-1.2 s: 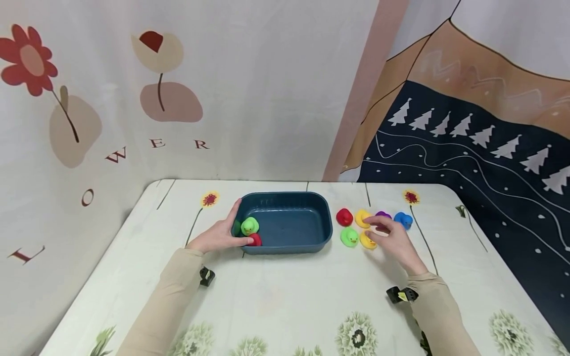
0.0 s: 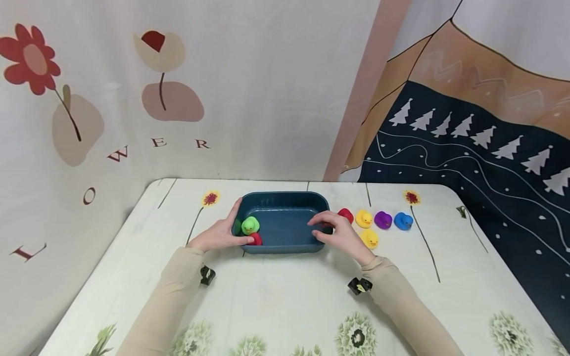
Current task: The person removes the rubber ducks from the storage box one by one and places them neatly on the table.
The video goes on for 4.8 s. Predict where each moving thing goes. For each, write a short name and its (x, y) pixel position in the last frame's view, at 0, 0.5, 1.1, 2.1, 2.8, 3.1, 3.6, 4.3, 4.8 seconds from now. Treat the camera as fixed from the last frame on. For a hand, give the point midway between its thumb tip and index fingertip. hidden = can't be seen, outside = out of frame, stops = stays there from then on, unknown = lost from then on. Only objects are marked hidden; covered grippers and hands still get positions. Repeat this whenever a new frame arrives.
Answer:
red rubber duck: (256, 239) (256, 239) (256, 239) (253, 236) (256, 234) (259, 231) (270, 231) (294, 233) (308, 232)
right hand: (303, 229) (275, 237) (248, 233) (239, 242) (243, 237) (248, 230) (259, 228) (284, 230) (300, 230)

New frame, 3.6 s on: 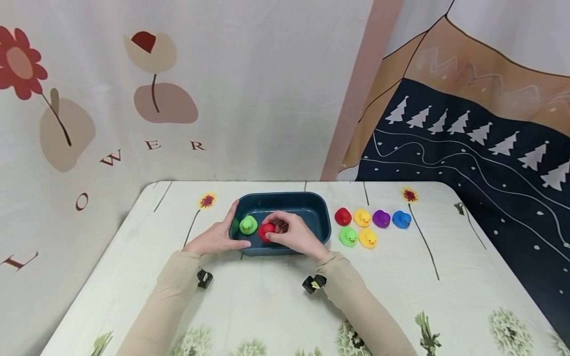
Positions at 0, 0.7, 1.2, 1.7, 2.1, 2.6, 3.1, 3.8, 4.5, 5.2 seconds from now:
red rubber duck: (267, 232) (292, 234) (306, 233) (319, 232) (326, 231) (339, 229) (353, 231) (373, 233) (388, 235) (389, 238)
right hand: (257, 231) (281, 231) (298, 231) (311, 229) (318, 228) (331, 227) (346, 228) (366, 230) (381, 231) (384, 234)

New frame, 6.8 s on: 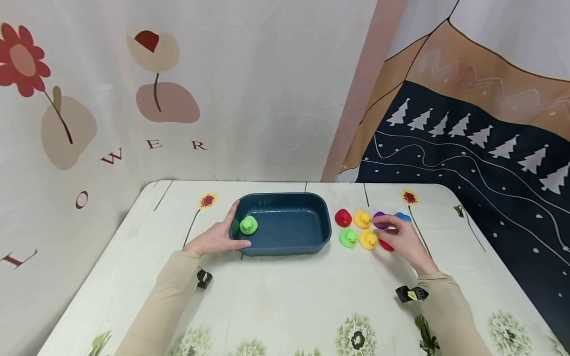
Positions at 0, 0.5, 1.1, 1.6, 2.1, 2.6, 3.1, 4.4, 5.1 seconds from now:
right hand: (367, 226) (347, 222) (324, 224) (305, 227) (285, 233) (268, 232) (253, 226) (243, 214) (243, 228)

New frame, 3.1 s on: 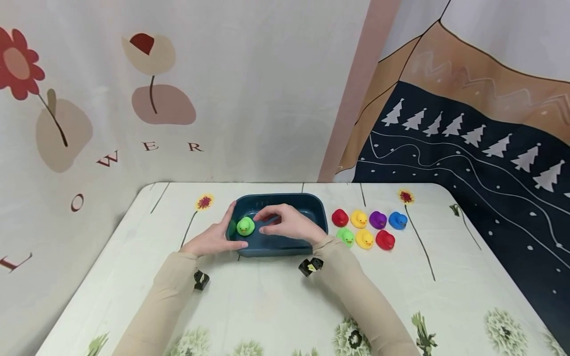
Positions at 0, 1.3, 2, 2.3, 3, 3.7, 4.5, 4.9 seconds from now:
green rubber duck: (245, 226) (245, 226) (249, 231) (249, 231) (255, 220) (265, 214) (282, 220) (292, 222)
right hand: (249, 226) (240, 215) (240, 229) (241, 229) (246, 218) (256, 211) (275, 217) (284, 218)

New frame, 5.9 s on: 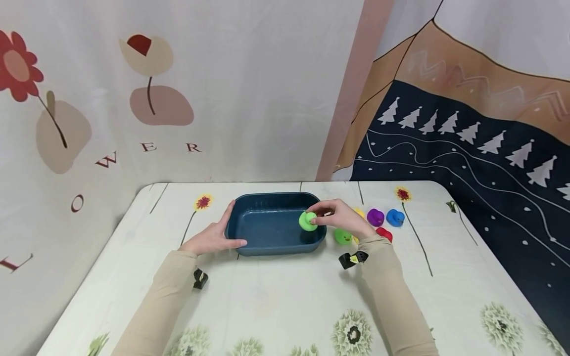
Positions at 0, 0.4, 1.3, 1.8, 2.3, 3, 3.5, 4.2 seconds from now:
green rubber duck: (308, 222) (317, 221) (339, 220) (359, 220) (379, 223) (403, 230) (404, 235) (403, 239)
right hand: (302, 217) (311, 216) (334, 216) (354, 216) (374, 219) (399, 226) (399, 231) (399, 237)

